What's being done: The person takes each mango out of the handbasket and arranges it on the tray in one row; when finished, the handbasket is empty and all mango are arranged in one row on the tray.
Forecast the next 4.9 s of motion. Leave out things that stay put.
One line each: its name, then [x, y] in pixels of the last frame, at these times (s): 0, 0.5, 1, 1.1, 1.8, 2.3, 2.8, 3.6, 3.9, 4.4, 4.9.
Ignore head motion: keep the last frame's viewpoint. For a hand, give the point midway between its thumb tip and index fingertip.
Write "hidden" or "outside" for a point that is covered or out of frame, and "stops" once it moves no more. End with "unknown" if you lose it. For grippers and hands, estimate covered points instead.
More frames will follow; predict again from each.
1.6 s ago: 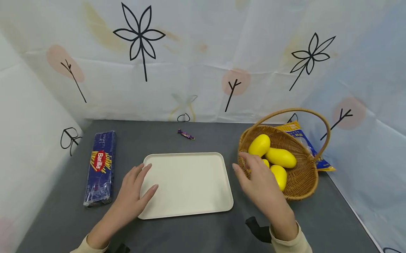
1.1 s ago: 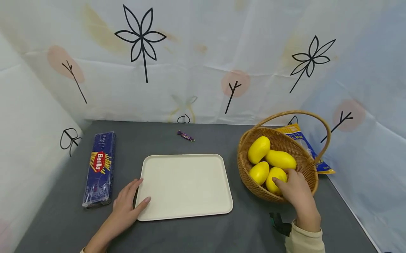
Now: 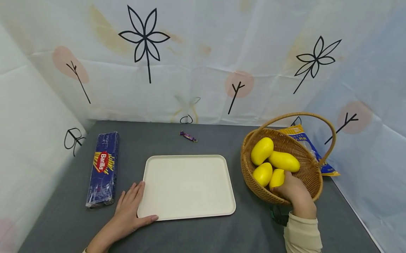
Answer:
yellow mango: [277, 180] [277, 181] [280, 177] [280, 175] [238, 160] [185, 162] [161, 173] [157, 170] stops
right hand: [279, 184] [280, 182] [282, 177] [283, 175] [239, 165] [184, 164] [160, 174] [156, 171] [156, 172] [156, 171] [160, 170]

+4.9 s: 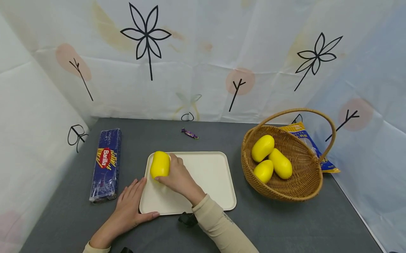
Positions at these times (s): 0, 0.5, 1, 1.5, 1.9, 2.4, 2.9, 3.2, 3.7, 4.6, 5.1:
yellow mango: [263, 171] [263, 171] [263, 171] [263, 170] [262, 169] [261, 168] [261, 168] [264, 168] [265, 158] [239, 150] [200, 159]
right hand: [162, 166] [188, 161] [259, 152] [263, 164] [263, 168] [262, 169] [261, 169] [264, 168] [268, 160] [239, 155] [201, 163]

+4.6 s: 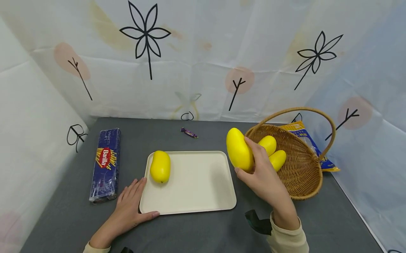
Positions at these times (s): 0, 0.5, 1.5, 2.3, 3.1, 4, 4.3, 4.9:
yellow mango: [240, 150] [201, 159] [185, 164] [181, 164] stops
right hand: [240, 154] [201, 162] [183, 169] [181, 167] [181, 167] [187, 165] [202, 163] [274, 154]

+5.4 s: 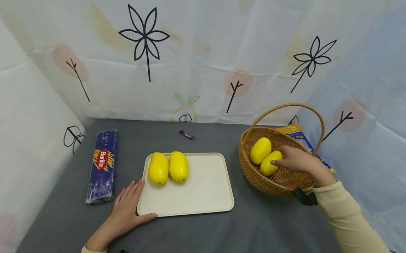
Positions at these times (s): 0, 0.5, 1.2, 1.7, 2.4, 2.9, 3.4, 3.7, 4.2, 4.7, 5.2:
yellow mango: [271, 163] [271, 165] [271, 164] [270, 164] [270, 167] [272, 169] [275, 166] [275, 161] [262, 155] [228, 159] [204, 165]
right hand: [274, 158] [275, 158] [277, 166] [273, 162] [271, 161] [272, 164] [274, 161] [273, 158] [263, 156] [228, 160] [203, 166]

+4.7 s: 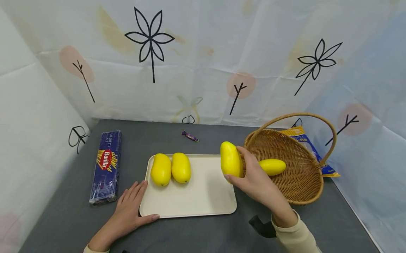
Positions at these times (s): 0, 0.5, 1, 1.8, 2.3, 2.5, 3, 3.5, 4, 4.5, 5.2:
yellow mango: [232, 161] [207, 167] [201, 167] stops
yellow mango: [271, 167] [271, 167] [271, 167] [271, 167] [271, 167] [271, 167] [271, 167] [271, 167] [271, 167] [271, 167] [273, 179]
right hand: [231, 162] [206, 167] [201, 167] [201, 168] [200, 167] [199, 167] [199, 167] [199, 168] [216, 165] [265, 163] [278, 180]

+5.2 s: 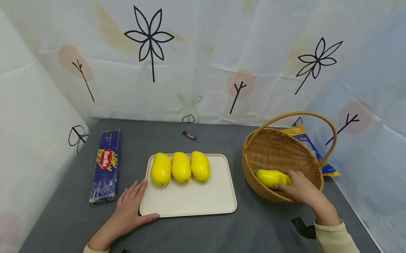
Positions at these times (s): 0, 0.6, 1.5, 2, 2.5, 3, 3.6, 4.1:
yellow mango: [273, 179] [271, 179] [271, 179] [270, 179] [272, 173] [270, 162] [248, 171] [229, 176]
right hand: [278, 179] [273, 178] [273, 180] [271, 180] [272, 174] [269, 157] [250, 155] [225, 167]

